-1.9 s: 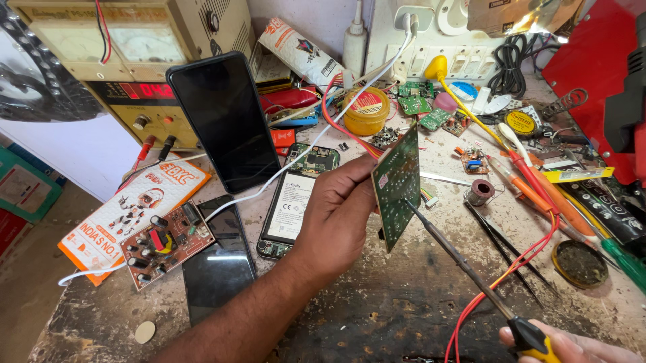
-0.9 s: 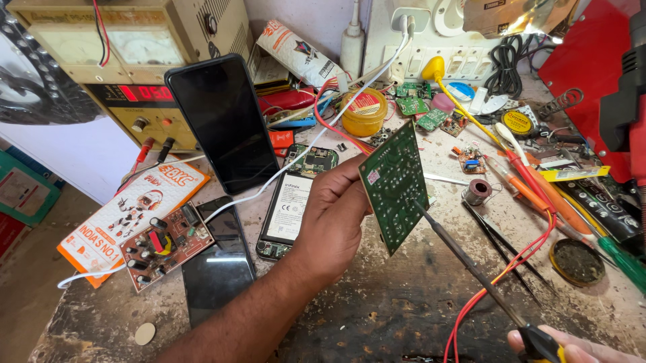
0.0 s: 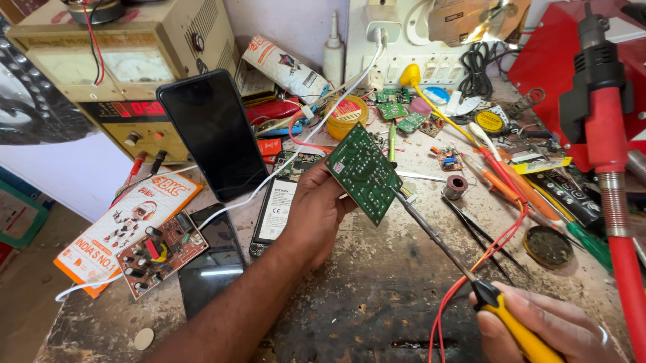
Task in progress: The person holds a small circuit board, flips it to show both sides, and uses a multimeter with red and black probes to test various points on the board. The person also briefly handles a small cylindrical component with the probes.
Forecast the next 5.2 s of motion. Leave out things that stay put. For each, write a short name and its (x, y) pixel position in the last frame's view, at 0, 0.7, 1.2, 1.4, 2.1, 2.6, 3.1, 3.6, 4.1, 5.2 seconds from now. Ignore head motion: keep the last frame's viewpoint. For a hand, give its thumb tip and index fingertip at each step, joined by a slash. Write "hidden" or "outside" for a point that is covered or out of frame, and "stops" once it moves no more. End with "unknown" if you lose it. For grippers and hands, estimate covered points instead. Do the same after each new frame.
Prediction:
green circuit board: (363, 173) (364, 175) (363, 175) (364, 176) (365, 175) (367, 174) (367, 170) (358, 167) (373, 164) (380, 152)
yellow-handled soldering iron: (483, 291) (467, 273) (462, 272) (467, 266) (466, 272) (501, 271) (575, 240) (565, 233) (582, 194) (563, 235)
left hand: (351, 169)/(363, 160) (351, 176)/(363, 160) (350, 174)/(362, 159) (351, 174)/(363, 161) (352, 173)/(364, 161) (354, 174)/(364, 164) (349, 175)/(359, 149) (330, 156)/(355, 155) (351, 157)/(372, 146) (343, 157)/(362, 130)
right hand: (488, 310)/(513, 300) (472, 293)/(495, 271) (466, 293)/(488, 273) (466, 291)/(493, 271) (471, 295)/(496, 278) (510, 290)/(529, 269) (625, 258)/(604, 252) (591, 262)/(595, 249) (633, 225)/(605, 215) (616, 256)/(584, 253)

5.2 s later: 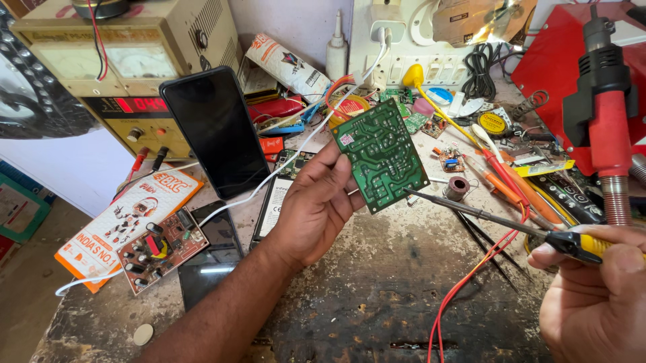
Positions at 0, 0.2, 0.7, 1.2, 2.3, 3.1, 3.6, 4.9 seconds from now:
green circuit board: (381, 155) (383, 159) (389, 167) (391, 175) (384, 186) (362, 196) (360, 198) (362, 203)
yellow-handled soldering iron: (563, 242) (563, 239) (564, 236) (563, 234) (568, 232) (493, 268) (484, 268) (492, 267)
left hand: (343, 160)/(363, 133) (339, 157)/(363, 135) (346, 164)/(371, 142) (346, 162)/(376, 153) (343, 154)/(373, 168) (349, 158)/(365, 178) (347, 156)/(364, 175) (349, 159)/(366, 181)
right hand: (616, 265)/(584, 261) (619, 262)/(586, 258) (619, 259)/(586, 256) (620, 258)/(588, 254) (622, 258)/(588, 252) (525, 285)/(538, 266) (508, 282)/(523, 267) (521, 283)/(536, 254)

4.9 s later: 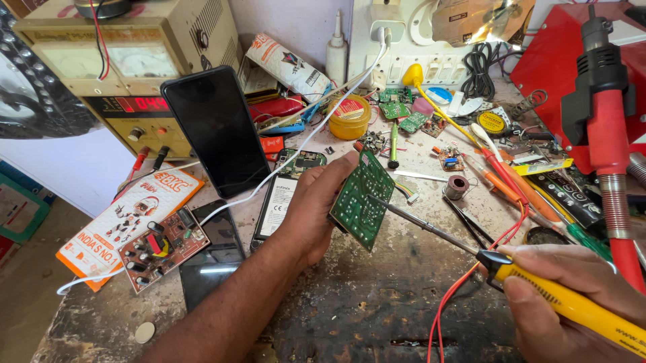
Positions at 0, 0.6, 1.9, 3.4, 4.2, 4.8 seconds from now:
yellow-handled soldering iron: (492, 262) (490, 268) (486, 274) (493, 280) stops
right hand: (519, 277)/(535, 249) (512, 281)/(528, 262) (505, 288)/(519, 273) (515, 295)/(536, 281) (513, 293)/(536, 277) (509, 291)/(524, 278)

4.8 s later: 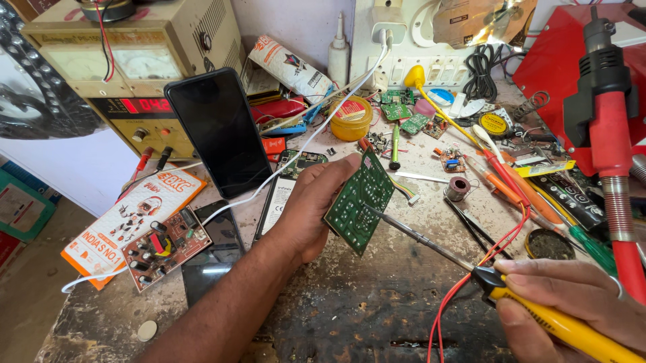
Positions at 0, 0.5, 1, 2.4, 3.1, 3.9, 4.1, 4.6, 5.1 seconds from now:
green circuit board: (359, 202) (360, 202) (361, 205) (377, 210) (375, 210) (372, 218) stops
yellow-handled soldering iron: (488, 279) (485, 278) (526, 272) outside outside outside (538, 302) (498, 293) (505, 290)
left hand: (353, 160)/(368, 180) (356, 159)/(368, 181) (355, 162)/(369, 185) (355, 179)/(374, 188) (355, 176)/(376, 186) (360, 177)/(375, 196) stops
right hand: (506, 291)/(522, 278) (499, 289)/(517, 277) (551, 291)/(552, 275) outside outside (629, 326)/(645, 321) (556, 322)/(577, 313) (522, 307)/(549, 304) (531, 304)/(555, 302)

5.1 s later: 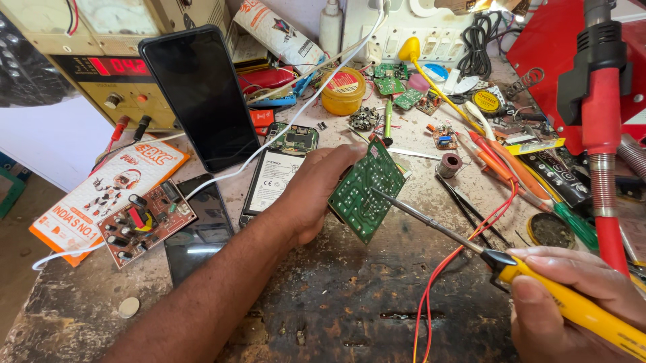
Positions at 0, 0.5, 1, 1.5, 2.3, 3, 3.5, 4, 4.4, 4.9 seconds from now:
green circuit board: (366, 191) (366, 191) (366, 192) (366, 191) (367, 192) (367, 194) (379, 176) (384, 167) (381, 171) (371, 122)
yellow-handled soldering iron: (497, 261) (492, 266) (490, 264) (489, 265) (486, 274) (498, 273) (584, 257) (585, 254) (583, 255) (591, 265)
left hand: (361, 148)/(371, 168) (359, 147)/(370, 170) (359, 149)/(372, 169) (363, 150)/(374, 172) (360, 151)/(374, 171) (362, 153)/(375, 174) (353, 142)/(373, 154) (349, 139)/(377, 144) (353, 136)/(378, 152) (322, 113)/(352, 97)
right hand: (522, 274)/(545, 272) (524, 280)/(546, 269) (519, 278)/(540, 276) (517, 277)/(540, 275) (510, 286)/(535, 284) (523, 286)/(539, 281) (613, 277)/(583, 261) (614, 273)/(583, 256) (617, 273)/(586, 256) (615, 259)/(587, 243)

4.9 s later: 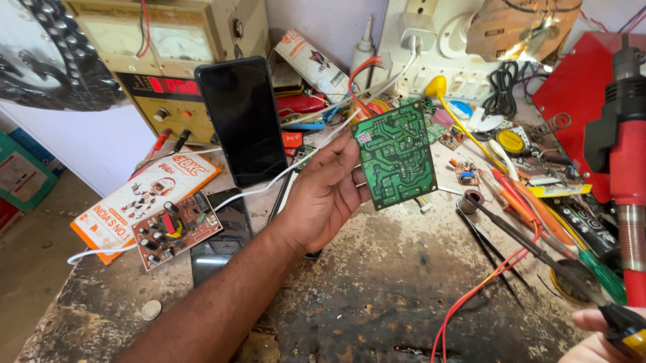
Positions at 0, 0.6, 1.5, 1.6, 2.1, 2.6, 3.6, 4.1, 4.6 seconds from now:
green circuit board: (396, 155) (402, 165) (404, 169) (405, 169) (406, 172) (408, 179) (420, 193) (416, 195) (420, 199)
yellow-handled soldering iron: (621, 323) (610, 322) (614, 322) (615, 321) (610, 317) (607, 318) (583, 308) (573, 304) (569, 301)
left hand: (349, 143)/(379, 129) (358, 147)/(384, 136) (358, 149)/(386, 153) (360, 148)/(388, 153) (362, 152)/(389, 156) (364, 157)/(393, 155) (397, 188)/(415, 162) (379, 173)/(407, 162) (383, 174)/(413, 164)
right hand: outside/(615, 298) outside/(617, 293) outside/(626, 294) outside/(627, 294) outside/(624, 292) outside/(622, 292) outside/(619, 291) (639, 305)/(614, 290) (636, 304)/(613, 288)

